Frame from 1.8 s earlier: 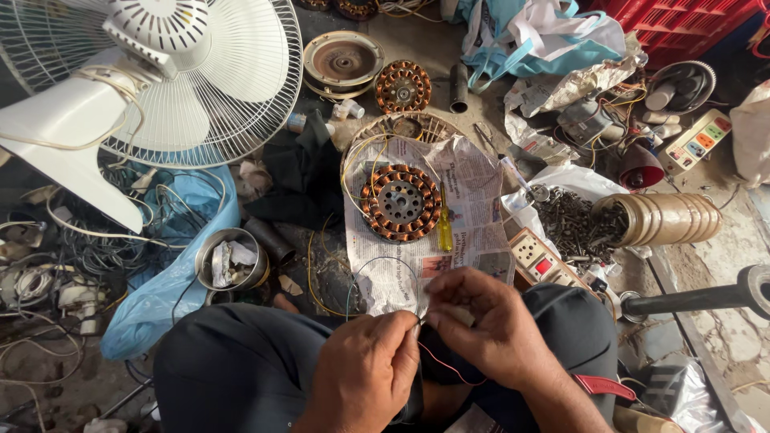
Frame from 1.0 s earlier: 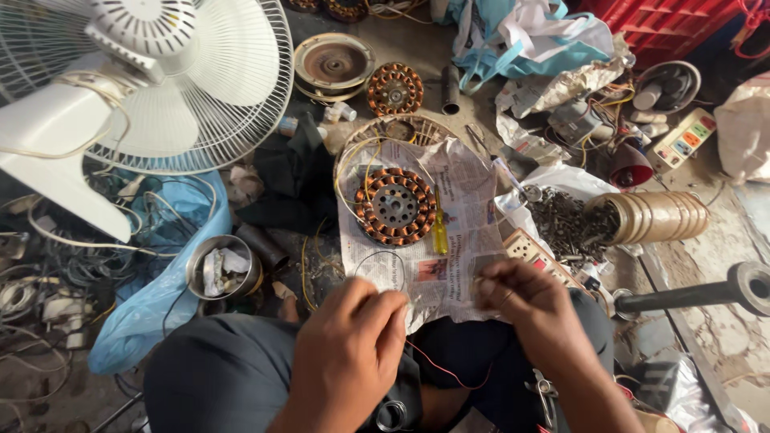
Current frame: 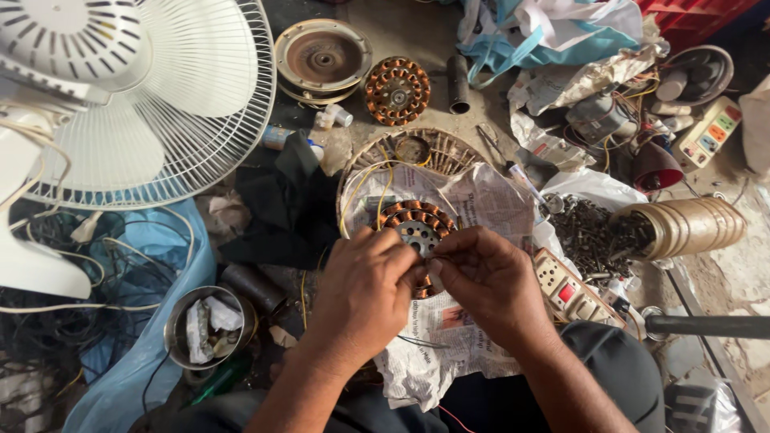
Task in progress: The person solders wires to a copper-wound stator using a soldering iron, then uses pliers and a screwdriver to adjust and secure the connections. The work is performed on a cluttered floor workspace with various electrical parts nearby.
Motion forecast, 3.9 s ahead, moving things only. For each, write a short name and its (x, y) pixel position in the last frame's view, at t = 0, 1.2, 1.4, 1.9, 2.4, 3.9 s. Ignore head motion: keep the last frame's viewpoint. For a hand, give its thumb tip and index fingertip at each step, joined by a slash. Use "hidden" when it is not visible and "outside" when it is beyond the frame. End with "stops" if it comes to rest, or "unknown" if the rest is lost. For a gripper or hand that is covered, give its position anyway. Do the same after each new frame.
yellow-handled screwdriver: hidden (501, 296) (519, 400) (532, 303) (514, 291) (508, 286)
small tan sandpaper scrap: (438, 267) (478, 245) stops
thin blue wire: (415, 340) (307, 267) (352, 301) (389, 373) (394, 378) (389, 371)
left hand: (410, 270)/(406, 267) (219, 201)/(222, 204) (302, 238)/(307, 236) (421, 303)/(409, 284) (411, 298)/(420, 263) (417, 296)/(416, 264)
right hand: (439, 268)/(443, 254) (499, 350)/(496, 314) (539, 400)/(514, 373) (496, 277)/(495, 274) (476, 267)/(481, 263) (469, 265)/(475, 263)

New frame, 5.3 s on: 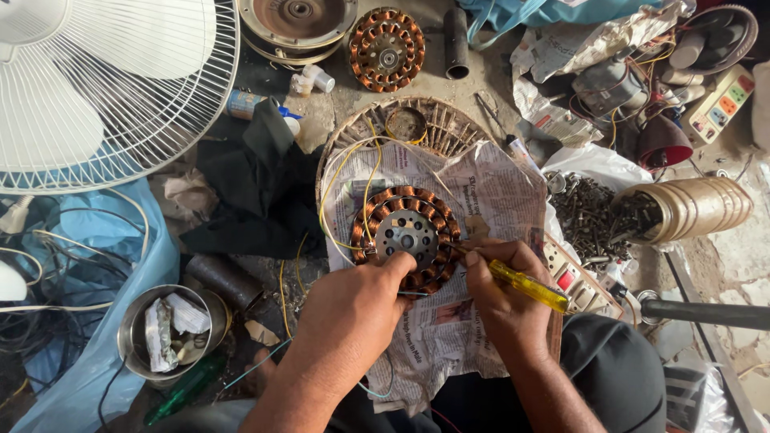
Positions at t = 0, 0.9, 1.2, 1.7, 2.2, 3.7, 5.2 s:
yellow-handled screwdriver: (515, 280) (511, 282) (548, 284) outside outside stops
red-handled pliers: hidden hidden hidden outside outside (535, 368) (487, 370)
thin blue wire: (373, 392) (372, 392) (362, 395) (368, 374) (457, 371) (472, 397) outside
left hand: (407, 304)/(408, 265) (408, 307)/(407, 269) (393, 283)/(387, 278) (375, 284)/(374, 276) (395, 336)/(382, 330) (449, 355)/(444, 354) (460, 374)/(457, 365)
right hand: (474, 259)/(476, 257) (470, 262)/(473, 258) (493, 278)/(489, 286) outside outside (494, 387)/(494, 363) (478, 406)/(503, 336)

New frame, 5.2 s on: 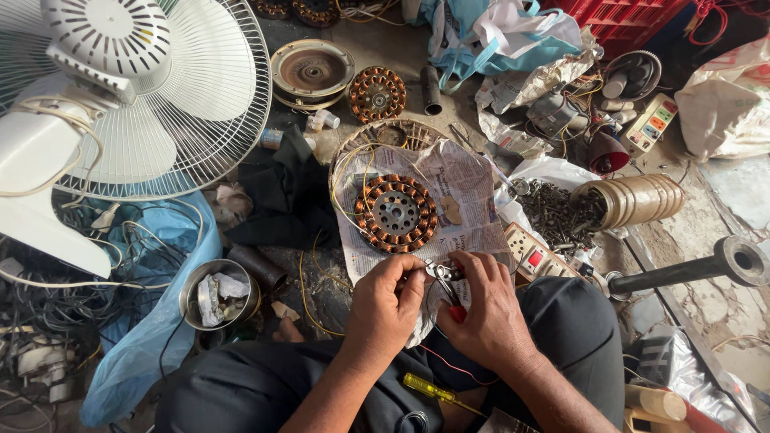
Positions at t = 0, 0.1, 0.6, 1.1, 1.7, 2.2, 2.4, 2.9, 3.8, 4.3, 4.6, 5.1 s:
red-handled pliers: (451, 289) (450, 288) (454, 289) (595, 351) (552, 354) stops
small tan sandpaper scrap: (450, 210) (450, 210) (450, 210) (450, 210) (454, 214) (435, 259) (433, 264) (438, 268) (446, 261) (437, 268) (478, 225) (434, 255)
thin blue wire: (431, 322) (430, 322) (437, 332) (442, 267) (442, 341) (436, 333) (437, 332) (436, 331) (437, 331) (437, 330) (438, 253) (434, 331)
left hand: (423, 271)/(421, 267) (422, 272)/(422, 268) (423, 273)/(424, 271) (404, 266)/(406, 268) (398, 259)/(402, 250) (420, 264)/(420, 260) (419, 268)/(418, 265) (421, 274)/(421, 272) (423, 279)/(420, 275) (418, 277)/(413, 271) stops
right hand: (443, 308)/(455, 252) (444, 307)/(455, 256) (449, 311)/(463, 284) (573, 373)/(601, 313) (454, 226)/(462, 201) (433, 255)/(433, 244) (437, 258)/(433, 238) (437, 274)/(429, 258) (448, 265)/(442, 239) (436, 275)/(429, 258) (459, 242)/(459, 227) (434, 264)/(430, 243)

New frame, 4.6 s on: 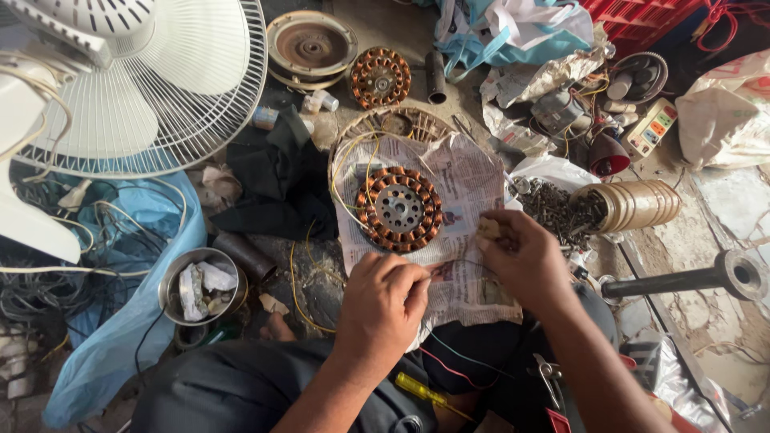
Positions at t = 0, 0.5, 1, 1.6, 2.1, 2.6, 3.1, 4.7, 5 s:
yellow-handled screwdriver: (427, 392) (427, 392) (427, 392) (427, 392) (427, 392) (427, 392) (427, 392) hidden (499, 325)
small tan sandpaper scrap: (488, 229) (440, 259) (442, 268) (452, 262) (470, 328) (491, 270) (504, 282) hidden hidden
thin blue wire: (455, 262) (444, 345) (447, 346) (438, 292) (464, 267) (459, 268) (465, 261) (451, 248) (451, 248)
left hand: (429, 282)/(423, 276) (429, 284)/(425, 278) (427, 286)/(423, 279) (421, 283)/(415, 280) (423, 286)/(421, 275) (427, 296)/(427, 284) (391, 253)/(388, 251) (389, 182)/(380, 171) (385, 184)/(379, 171)
right hand: (473, 248)/(472, 232) (445, 271)/(441, 247) (439, 282)/(437, 269) (448, 271)/(450, 259) (458, 331)/(459, 321) (475, 284)/(477, 265) (493, 303)/(493, 288) unknown

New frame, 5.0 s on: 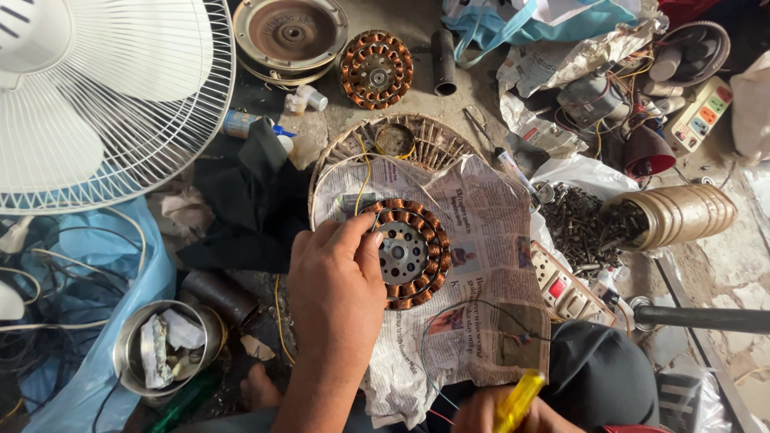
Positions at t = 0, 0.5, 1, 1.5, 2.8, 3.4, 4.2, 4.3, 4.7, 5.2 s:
yellow-handled screwdriver: (517, 403) (505, 337) (526, 263) (521, 267) hidden (424, 114) (523, 236) (605, 282) (546, 324) (527, 321)
small round flux tin: (393, 140) (393, 140) (393, 140) (393, 140) (393, 140) (398, 145) (440, 248) (448, 255) (461, 264) (459, 263)
left hand: (375, 236)/(367, 218) (416, 275)/(409, 258) (433, 279)/(425, 261) (430, 282)/(423, 261) (432, 282)/(425, 282) (355, 224)/(342, 206) (427, 260)/(429, 283) (436, 268)/(436, 287) (451, 275)/(451, 285) (449, 274)/(452, 284)
right hand: (472, 431)/(468, 422) (469, 354)/(468, 343) (484, 251)/(487, 248) (478, 256)/(483, 251) outside/(482, 426) (414, 131)/(427, 123) (504, 233)/(499, 230) (593, 248)/(549, 245) (517, 308)/(516, 282) (503, 308)/(501, 285)

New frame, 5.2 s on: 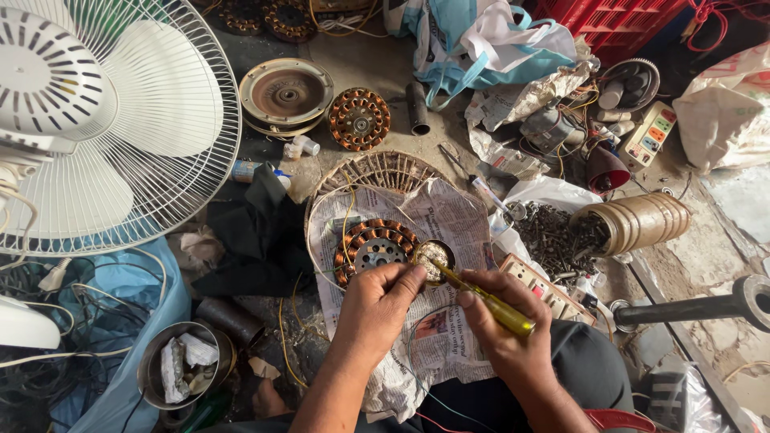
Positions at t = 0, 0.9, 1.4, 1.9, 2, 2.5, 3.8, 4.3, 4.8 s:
yellow-handled screwdriver: (488, 301) (498, 281) (461, 299) (456, 299) (456, 299) (459, 299) (450, 300) (449, 298) (444, 307)
small round flux tin: (432, 261) (406, 243) (342, 206) (345, 208) (345, 208) (348, 211) (352, 210) (350, 208) (363, 237)
left hand: (423, 270)/(429, 280) (395, 253)/(402, 257) (334, 223)/(345, 226) (337, 222)/(348, 227) (337, 223)/(348, 229) (339, 226)/(350, 228) (343, 226)/(354, 228) (343, 226)/(354, 228) (367, 246)/(359, 259)
right hand: (471, 295)/(469, 277) (498, 279)/(485, 270) (464, 312)/(460, 287) (456, 309)/(451, 284) (455, 310)/(450, 285) (463, 313)/(457, 289) (471, 302)/(455, 295) (460, 315)/(453, 288) (454, 326)/(443, 295)

